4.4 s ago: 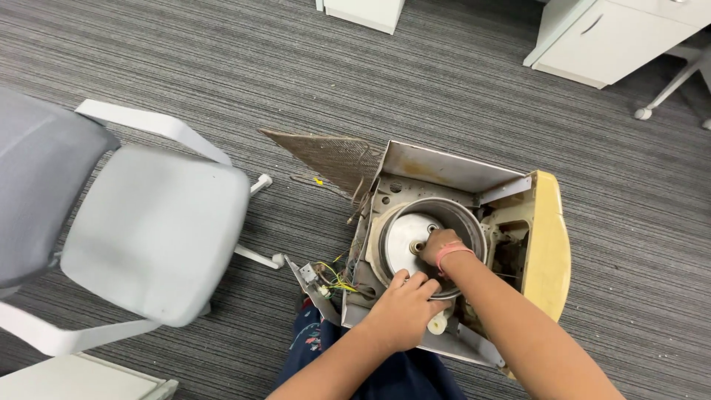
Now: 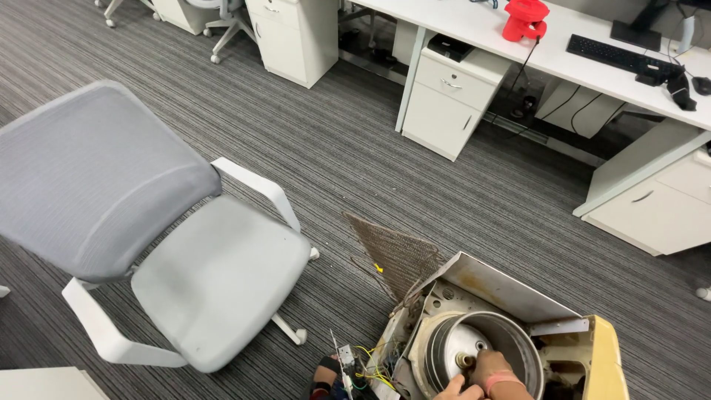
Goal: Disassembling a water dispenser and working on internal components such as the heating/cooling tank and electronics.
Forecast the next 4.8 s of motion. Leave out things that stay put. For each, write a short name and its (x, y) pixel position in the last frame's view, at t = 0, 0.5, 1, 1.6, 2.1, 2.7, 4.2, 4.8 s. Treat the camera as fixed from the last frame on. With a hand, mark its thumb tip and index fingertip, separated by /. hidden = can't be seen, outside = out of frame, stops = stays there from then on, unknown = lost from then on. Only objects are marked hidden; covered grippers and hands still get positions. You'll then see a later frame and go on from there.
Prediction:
right hand: (468, 373)/(480, 364) (470, 375)/(482, 372) (478, 367)/(484, 362) (478, 382)/(481, 372) (471, 386)/(474, 385) (470, 384)/(475, 392) (479, 397)/(483, 395) (481, 371)/(495, 372)

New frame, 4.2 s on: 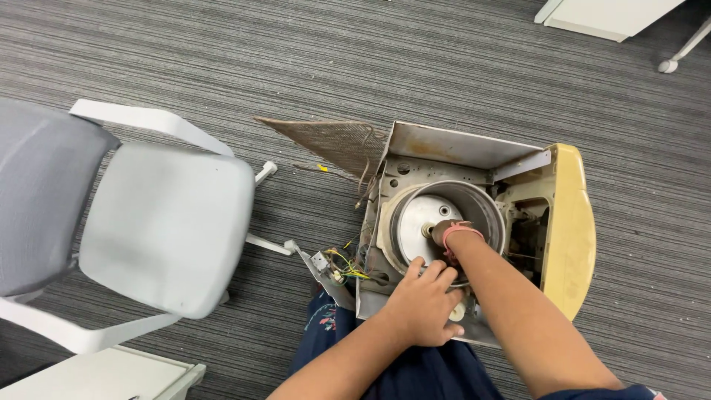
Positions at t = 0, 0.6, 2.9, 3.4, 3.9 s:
right hand: (448, 251)/(453, 248) (441, 235)/(455, 230) unknown

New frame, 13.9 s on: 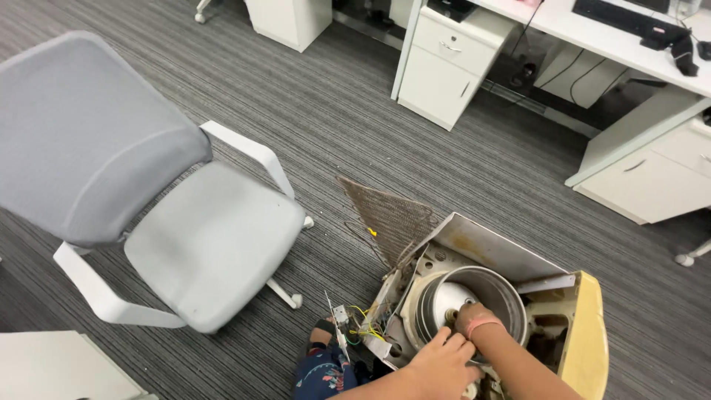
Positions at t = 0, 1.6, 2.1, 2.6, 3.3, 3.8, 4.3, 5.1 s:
left hand: (468, 394)/(473, 375) (480, 371)/(497, 373) unknown
right hand: (461, 320)/(467, 318) outside outside outside outside outside outside outside

